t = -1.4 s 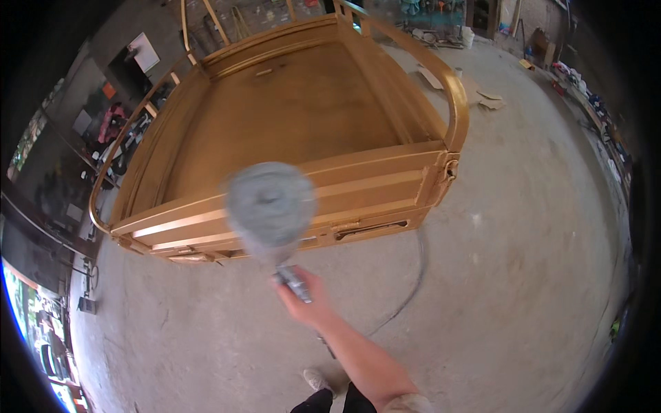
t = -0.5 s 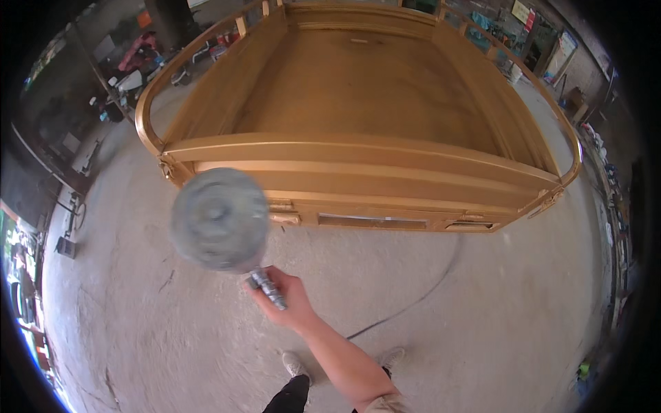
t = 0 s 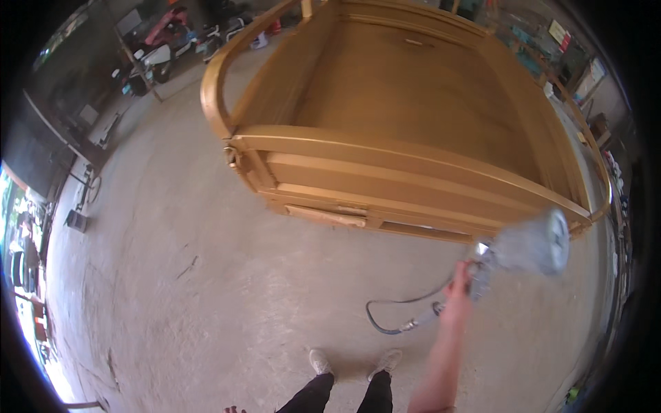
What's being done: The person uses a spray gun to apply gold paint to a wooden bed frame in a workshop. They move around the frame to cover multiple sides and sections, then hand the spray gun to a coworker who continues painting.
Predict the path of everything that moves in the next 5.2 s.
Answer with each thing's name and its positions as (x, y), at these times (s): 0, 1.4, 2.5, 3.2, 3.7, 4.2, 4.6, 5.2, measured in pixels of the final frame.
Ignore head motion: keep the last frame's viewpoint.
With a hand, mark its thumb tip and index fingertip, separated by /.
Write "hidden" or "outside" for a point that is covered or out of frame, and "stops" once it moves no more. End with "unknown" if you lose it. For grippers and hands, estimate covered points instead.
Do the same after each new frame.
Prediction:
paint spray gun with gray cup: (501, 256) (459, 272) (464, 267) (464, 267) (480, 295) (435, 274) (466, 268) (468, 265)
dark air hose: (384, 301) (374, 315) (387, 306) (389, 297) (418, 311) (433, 303) (386, 311) (401, 323)
left hand: (245, 412)/(234, 407) (277, 412)/(266, 406) (325, 411)/(308, 400) (325, 410)/(309, 399) (323, 411)/(308, 399) (323, 409)/(309, 397) (325, 409)/(311, 397) (330, 405)/(316, 393)
right hand: (462, 266)/(464, 264) (431, 286)/(432, 283) (436, 277)/(434, 282) (436, 277)/(435, 278) (455, 296)/(455, 295) (410, 284)/(410, 285) (441, 276)/(441, 279) (441, 277)/(441, 283)

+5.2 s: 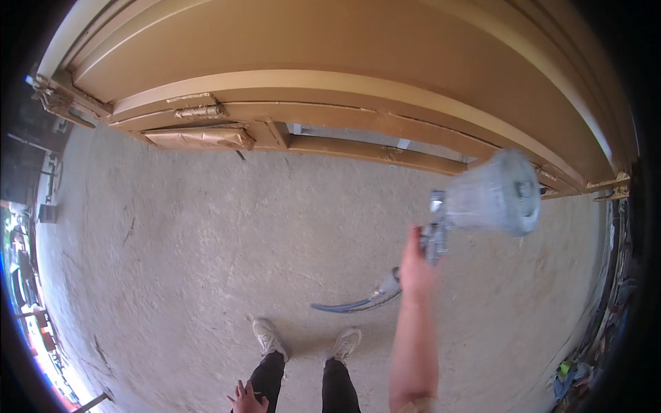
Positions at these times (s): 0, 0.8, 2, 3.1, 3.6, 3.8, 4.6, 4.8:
paint spray gun with gray cup: (459, 211) (397, 197) (347, 207) (348, 189) (318, 259) (354, 232) (452, 242) (416, 220)
dark air hose: (336, 308) (409, 281) (444, 310) (408, 310) (438, 268) (436, 261) (293, 302) (304, 308)
left hand: (265, 399)/(248, 382) (261, 397)/(242, 379) (259, 396)/(244, 380) (259, 397)/(244, 380) (260, 398)/(244, 381) (260, 399)/(244, 383) (253, 395)/(239, 379) (247, 393)/(233, 377)
right hand: (409, 230)/(411, 239) (350, 228)/(354, 234) (387, 235)/(392, 218) (394, 222)/(399, 209) (364, 275)/(362, 252) (391, 258)/(391, 239) (387, 237)/(385, 251) (347, 228)/(348, 234)

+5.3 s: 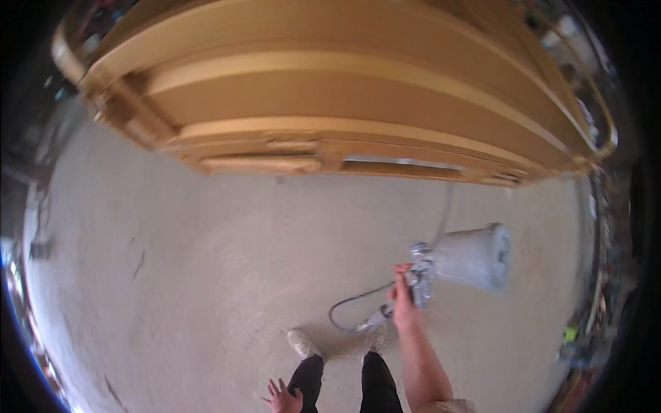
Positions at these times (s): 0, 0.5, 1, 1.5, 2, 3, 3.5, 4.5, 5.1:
paint spray gun with gray cup: (442, 262) (433, 253) (537, 281) (401, 346) (359, 397) (313, 344) (406, 281) (209, 198) (234, 249)
dark air hose: (353, 298) (480, 273) (472, 280) (464, 271) (318, 297) (315, 301) (284, 313) (238, 290) (167, 293)
left hand: (298, 391)/(279, 380) (267, 407)/(248, 398) (288, 412)/(272, 404) outside/(347, 395) outside (197, 380)/(193, 367) (195, 381)/(186, 362) (194, 380)/(184, 360) (164, 371)/(156, 352)
right hand: (400, 275)/(402, 268) (419, 281)/(414, 274) (518, 285)/(516, 280) (379, 373)/(375, 368) outside/(317, 407) (269, 350)/(275, 338) (355, 269)/(355, 265) (182, 234)/(188, 244) (204, 261)/(204, 263)

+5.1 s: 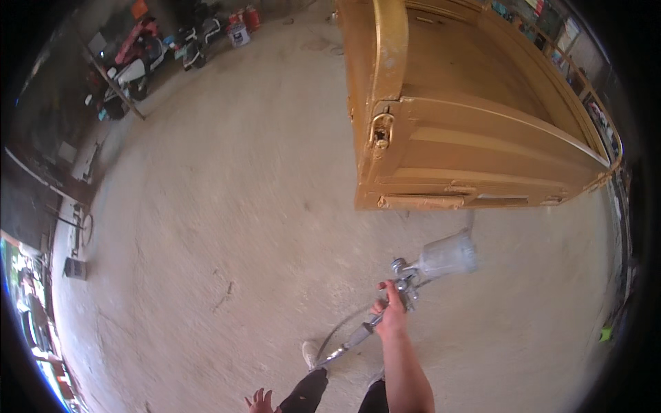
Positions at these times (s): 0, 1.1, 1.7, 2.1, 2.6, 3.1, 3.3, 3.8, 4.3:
paint spray gun with gray cup: (421, 268) (452, 237) (398, 297) (368, 305) (348, 264) (349, 189) (340, 274) (346, 222) (379, 311)
dark air hose: (343, 322) (451, 266) (447, 244) (484, 238) (483, 262) (474, 261) (471, 260) (478, 223) (443, 298)
left hand: (279, 408)/(268, 390) outside/(227, 400) outside/(229, 408) (251, 395)/(236, 378) (263, 397)/(249, 383) (259, 407)/(243, 392) (261, 407)/(245, 392) (256, 403)/(240, 389) (247, 409)/(233, 395)
right hand: (391, 284)/(388, 286) (400, 253)/(394, 259) (361, 310)/(364, 301) (433, 318)/(438, 289) (408, 292)/(406, 271) (425, 220)/(431, 200) (389, 291)/(394, 279) (412, 251)/(417, 233) (361, 334)/(365, 324)

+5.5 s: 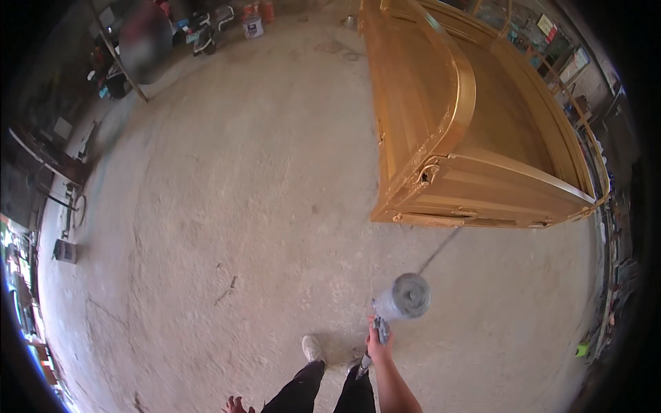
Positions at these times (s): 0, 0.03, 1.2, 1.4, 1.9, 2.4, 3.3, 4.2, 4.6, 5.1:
paint spray gun with gray cup: (393, 306) (393, 311) (568, 380) hidden hidden hidden (606, 276) (558, 288) (551, 291) (569, 265)
dark air hose: (434, 256) (436, 259) (546, 359) (511, 341) (517, 320) (549, 304) (551, 289) (514, 285) (510, 284) (513, 291)
left hand: (254, 408)/(239, 395) (255, 407)/(240, 395) (448, 381)/(454, 363) (494, 386)/(515, 367) (522, 358)/(520, 357) (555, 317)/(552, 316) (564, 304)/(562, 303) (542, 316)/(541, 317) (540, 315)/(539, 315) (538, 319)/(536, 319)
right hand: (371, 323)/(370, 321) (372, 328)/(370, 325) (556, 386)/(555, 380) unknown

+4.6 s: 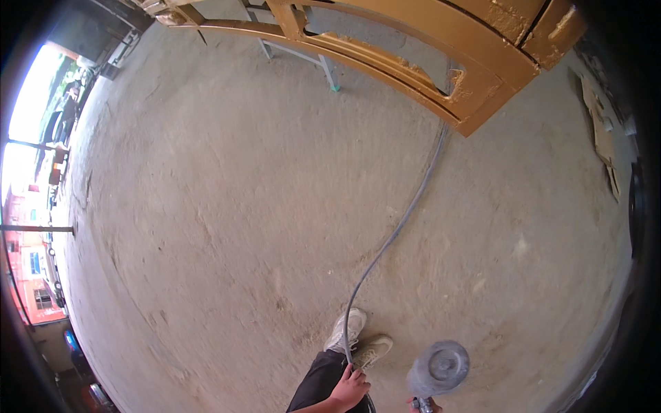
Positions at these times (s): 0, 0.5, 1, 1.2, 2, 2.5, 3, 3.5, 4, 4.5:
paint spray gun with gray cup: (430, 380) (502, 375) (450, 274) (444, 259) (439, 179) (431, 199) (352, 109) (276, 98) (278, 225) (200, 319)
dark air hose: (370, 268) (346, 274) (318, 240) (330, 214) (285, 217) (309, 190) (231, 192) (256, 159) (262, 227) (264, 241)
left hand: (366, 390)/(364, 388) (340, 388)/(341, 383) (243, 342)/(250, 333) (226, 311)/(231, 300) (228, 313)/(232, 303) (232, 316)/(236, 305) (225, 308)/(230, 298) (225, 305)/(227, 293) (208, 301)/(199, 282) (199, 325)/(204, 325)
right hand: (413, 407)/(413, 402) (461, 389)/(456, 376) (400, 271)/(406, 264) (400, 241)/(409, 236) (384, 166)/(380, 175) (383, 180)/(396, 180) (314, 121)/(312, 130) (240, 124)/(255, 114) (242, 230)/(257, 222) (180, 292)/(195, 278)

